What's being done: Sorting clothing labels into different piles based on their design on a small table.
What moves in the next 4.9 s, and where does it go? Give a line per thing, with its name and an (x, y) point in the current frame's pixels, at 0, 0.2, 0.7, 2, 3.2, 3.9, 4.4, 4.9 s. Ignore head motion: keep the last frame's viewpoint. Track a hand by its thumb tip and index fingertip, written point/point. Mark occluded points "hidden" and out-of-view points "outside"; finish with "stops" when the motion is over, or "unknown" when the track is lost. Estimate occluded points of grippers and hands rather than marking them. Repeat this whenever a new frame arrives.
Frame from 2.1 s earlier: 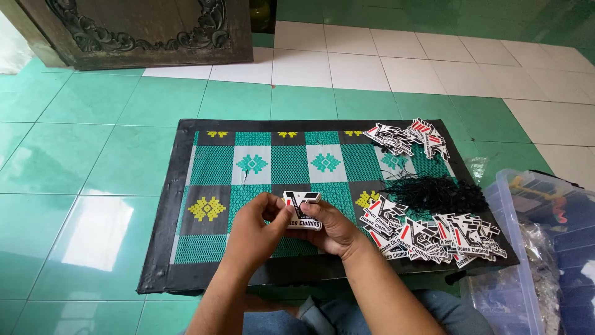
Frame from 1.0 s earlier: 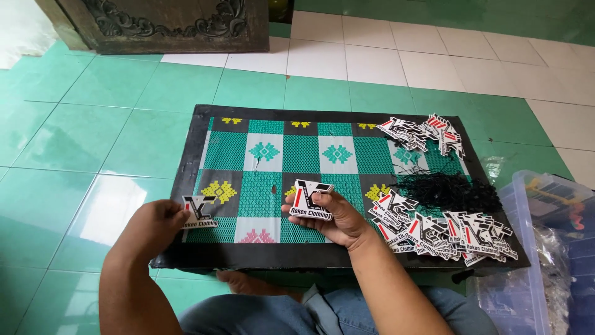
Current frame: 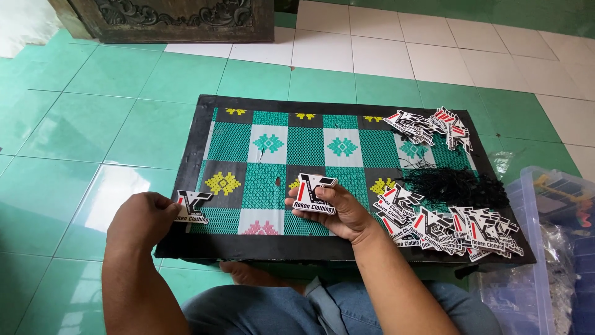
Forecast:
white Noken Clothing label: hidden hidden hidden hidden (301, 198) (276, 200) (199, 212) (204, 211)
left hand: (172, 211)/(172, 212) (172, 210)/(171, 212) (305, 195)/(283, 178) (167, 201)/(166, 212) (293, 194)/(291, 204) (265, 198)/(266, 208) (184, 207)/(171, 204) (305, 197)/(297, 203)

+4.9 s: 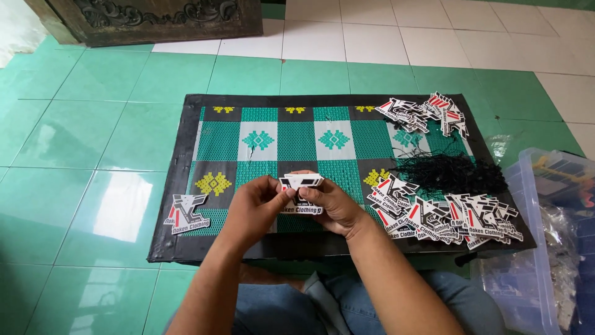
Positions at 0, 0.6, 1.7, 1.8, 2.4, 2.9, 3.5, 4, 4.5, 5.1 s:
white Noken Clothing label: (297, 195) (183, 210) hidden hidden hidden hidden hidden hidden hidden hidden
white Noken Clothing label: hidden hidden (249, 194) (206, 201) (193, 211) (182, 219) (182, 219) hidden hidden hidden
white Noken Clothing label: hidden hidden hidden hidden hidden (288, 199) (286, 201) (176, 214) hidden hidden
left hand: (293, 193)/(285, 199) (168, 208)/(167, 213) (236, 194)/(242, 195) (196, 203)/(196, 193) (221, 195)/(205, 185) (278, 197)/(277, 206) (273, 200)/(272, 196) (157, 207)/(155, 217) (227, 183)/(216, 189) (207, 204)/(207, 215)

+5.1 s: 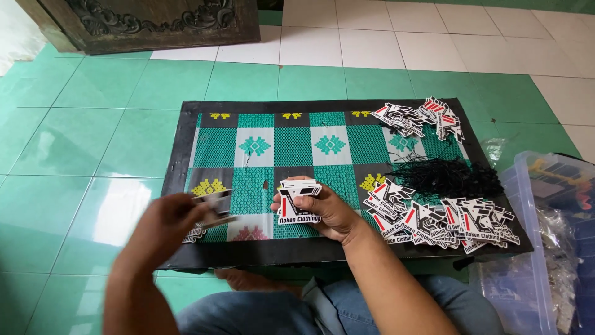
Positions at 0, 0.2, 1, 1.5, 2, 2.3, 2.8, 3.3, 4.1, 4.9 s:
white Noken Clothing label: (214, 208) (178, 221) (173, 225) (173, 225) hidden hidden hidden hidden hidden hidden
white Noken Clothing label: hidden hidden (278, 204) (258, 198) (182, 221) (178, 221) hidden hidden hidden hidden
white Noken Clothing label: hidden hidden hidden hidden hidden (293, 206) (205, 205) hidden hidden hidden
left hand: (204, 208)/(205, 219) (162, 225)/(160, 232) (269, 208)/(266, 212) (250, 200)/(253, 205) (168, 216)/(151, 219) (289, 214)/(279, 204) (188, 205)/(191, 211) (209, 199)/(191, 194) (208, 200)/(211, 207) (196, 218)/(160, 215)

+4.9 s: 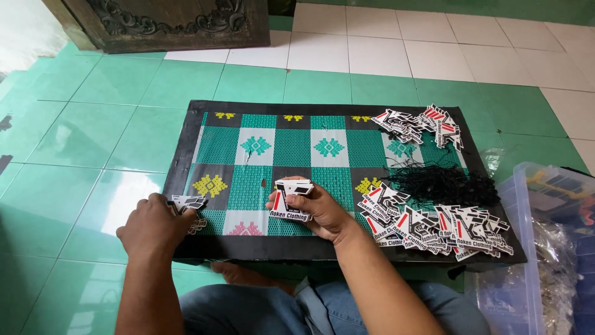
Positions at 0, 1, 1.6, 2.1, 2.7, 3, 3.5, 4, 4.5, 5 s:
small stack of clothing labels: (189, 213) (200, 208) (201, 206) (203, 209) (213, 215) (211, 215) (214, 217) (215, 215) (216, 219) (216, 206)
left hand: (195, 211)/(161, 206) (203, 231)/(194, 188) (200, 228)/(191, 195) (186, 219)/(194, 203) (215, 217)/(205, 212) (209, 215)/(207, 207) (207, 222)/(207, 211) (202, 219)/(207, 206) (204, 222)/(210, 210) (205, 211)/(215, 196)

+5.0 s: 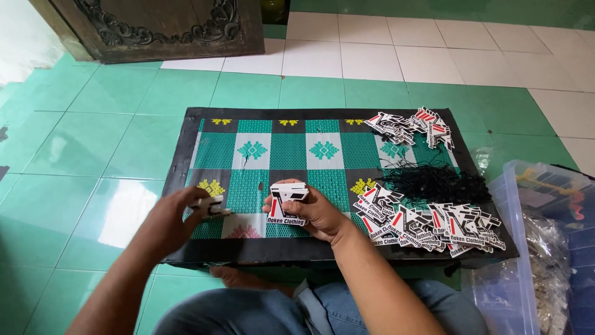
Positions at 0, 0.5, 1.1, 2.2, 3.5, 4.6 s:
small stack of clothing labels: (211, 207) (198, 123) (202, 116) (203, 127) stops
left hand: (200, 213)/(210, 198) (189, 122)/(195, 113) (196, 114)/(201, 106) (294, 234)/(299, 186) (293, 233)/(293, 189) (280, 233)/(281, 193)
right hand: (284, 206)/(277, 185) (288, 205)/(278, 183) (284, 198)/(274, 181) (298, 205)/(292, 189) (293, 203)/(290, 186) (292, 204)/(285, 187)

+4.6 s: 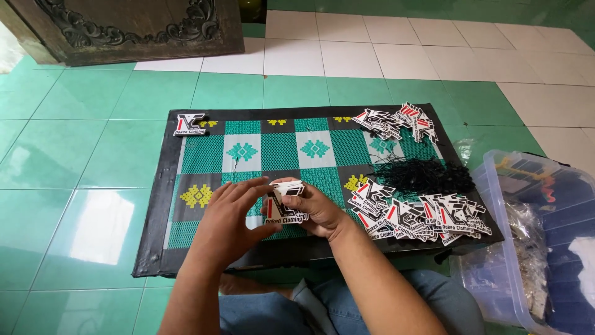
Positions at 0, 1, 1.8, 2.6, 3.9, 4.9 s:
white Noken Clothing label: (282, 207) (225, 206) hidden hidden hidden hidden
white Noken Clothing label: hidden hidden (281, 212) (229, 208) hidden hidden
white Noken Clothing label: hidden hidden hidden hidden (227, 207) (243, 219)
left hand: (275, 228)/(274, 188) (218, 226)/(208, 193) (269, 244)/(266, 185) (224, 232)/(216, 195) (227, 228)/(218, 192) (273, 230)/(271, 184)

